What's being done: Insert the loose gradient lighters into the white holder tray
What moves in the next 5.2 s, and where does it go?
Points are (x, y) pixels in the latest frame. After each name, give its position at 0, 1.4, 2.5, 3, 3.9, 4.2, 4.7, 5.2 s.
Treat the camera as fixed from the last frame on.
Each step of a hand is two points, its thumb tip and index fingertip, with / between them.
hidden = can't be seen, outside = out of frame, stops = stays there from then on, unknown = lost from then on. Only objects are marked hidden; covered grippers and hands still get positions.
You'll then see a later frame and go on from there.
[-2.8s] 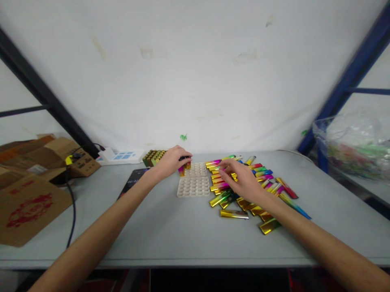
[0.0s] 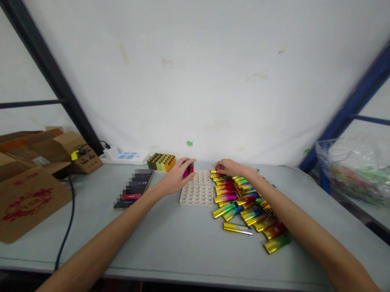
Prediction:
magenta-gold gradient lighter: (218, 171) (238, 175) (232, 181) (220, 191) (189, 174) (188, 173) (189, 173) (192, 174)
left hand: (194, 172)/(197, 161) (196, 174)/(199, 174) (205, 182)/(206, 178) (217, 191)/(216, 187) (192, 171)/(193, 169) (191, 170)/(192, 169) (192, 170)/(194, 166) (192, 169)/(196, 168)
right hand: (219, 172)/(217, 171) (231, 175)/(224, 173) (230, 176)/(224, 178) (225, 183)/(219, 170) (223, 186)/(217, 177) (228, 181)/(223, 173) (229, 188)/(226, 187) (230, 199)/(230, 196)

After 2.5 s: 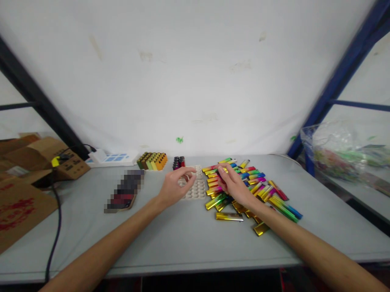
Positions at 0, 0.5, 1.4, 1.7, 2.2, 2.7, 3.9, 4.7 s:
magenta-gold gradient lighter: (222, 173) (209, 184) (180, 171) (179, 170) (180, 169) stops
left hand: (195, 177)/(196, 173) (207, 184)/(207, 180) (183, 167)/(184, 165) (182, 166)/(183, 165) (182, 166)/(185, 162) (181, 166)/(185, 164) (171, 160)/(174, 159) (172, 162)/(176, 161)
right hand: (219, 168)/(214, 171) (214, 175)/(208, 164) (213, 178)/(207, 171) (217, 174)/(213, 166) (220, 181)/(217, 180) (221, 190)/(221, 188) (223, 165)/(222, 168) (220, 203)/(219, 197)

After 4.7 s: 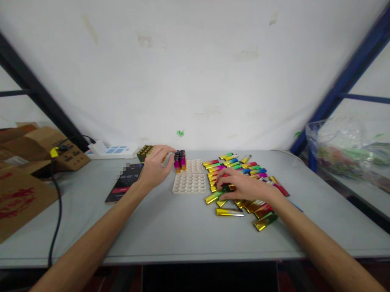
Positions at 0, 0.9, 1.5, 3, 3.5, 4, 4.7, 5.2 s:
green-gold gradient lighter: (216, 195) (218, 175) (224, 164) (206, 171) (184, 162) stops
left hand: (172, 155)/(176, 154) (173, 156)/(177, 155) (174, 157)/(178, 157) (203, 174)/(201, 170) (181, 161)/(185, 155) (181, 164)/(184, 160) (181, 160)/(182, 159) (180, 159)/(182, 157)
right hand: (220, 197)/(219, 191) (221, 175)/(221, 170) (223, 163)/(228, 173) (208, 181)/(209, 164) (215, 174)/(211, 166) (219, 171)/(216, 170) (227, 164)/(225, 165) (227, 165)/(225, 166)

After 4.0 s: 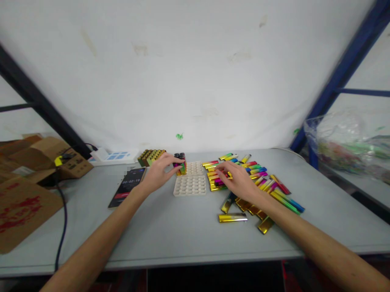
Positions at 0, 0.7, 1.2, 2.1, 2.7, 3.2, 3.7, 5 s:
right hand: (219, 172)/(216, 172) (227, 165)/(224, 166) (226, 165)/(224, 167) (224, 169)/(222, 170) (225, 168)/(222, 170) (225, 168)/(222, 170) stops

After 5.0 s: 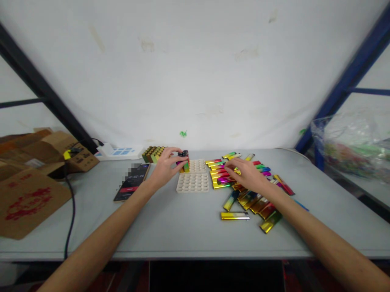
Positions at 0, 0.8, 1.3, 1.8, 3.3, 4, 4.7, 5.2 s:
magenta-gold gradient lighter: (222, 180) (224, 173) (233, 161) (241, 163) (190, 154) stops
left hand: (186, 162)/(187, 160) (188, 165)/(189, 160) (189, 166)/(189, 153) (188, 166)/(188, 156) (193, 152)/(192, 150) (194, 151)/(191, 149) (193, 153)/(190, 153) (183, 149)/(184, 148)
right hand: (226, 169)/(224, 170) (224, 177)/(225, 174) (228, 163)/(227, 160) (231, 159)/(242, 171) (227, 169)/(224, 168) (230, 169)/(225, 168) (229, 172)/(225, 171) (227, 178)/(226, 174)

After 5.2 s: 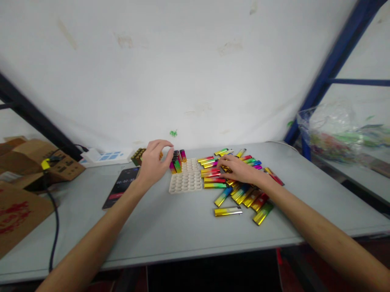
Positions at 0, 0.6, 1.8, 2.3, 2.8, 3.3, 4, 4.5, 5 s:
red-gold gradient lighter: (211, 174) (211, 171) (226, 163) (224, 167) (211, 176) (187, 160) (183, 159) stops
left hand: (173, 149)/(174, 148) (171, 156)/(174, 157) (173, 159)/(176, 159) (174, 160)/(178, 160) (204, 181)/(203, 173) (183, 160)/(183, 157) (183, 155)/(183, 154) (183, 150)/(183, 149) (195, 176)/(193, 180)
right hand: (220, 175)/(219, 171) (219, 172)/(218, 170) (219, 155)/(227, 166) (213, 167)/(224, 175) (201, 192)/(201, 161) (209, 177)/(207, 152) (210, 177)/(203, 162) (226, 164)/(220, 160) (226, 182)/(225, 181)

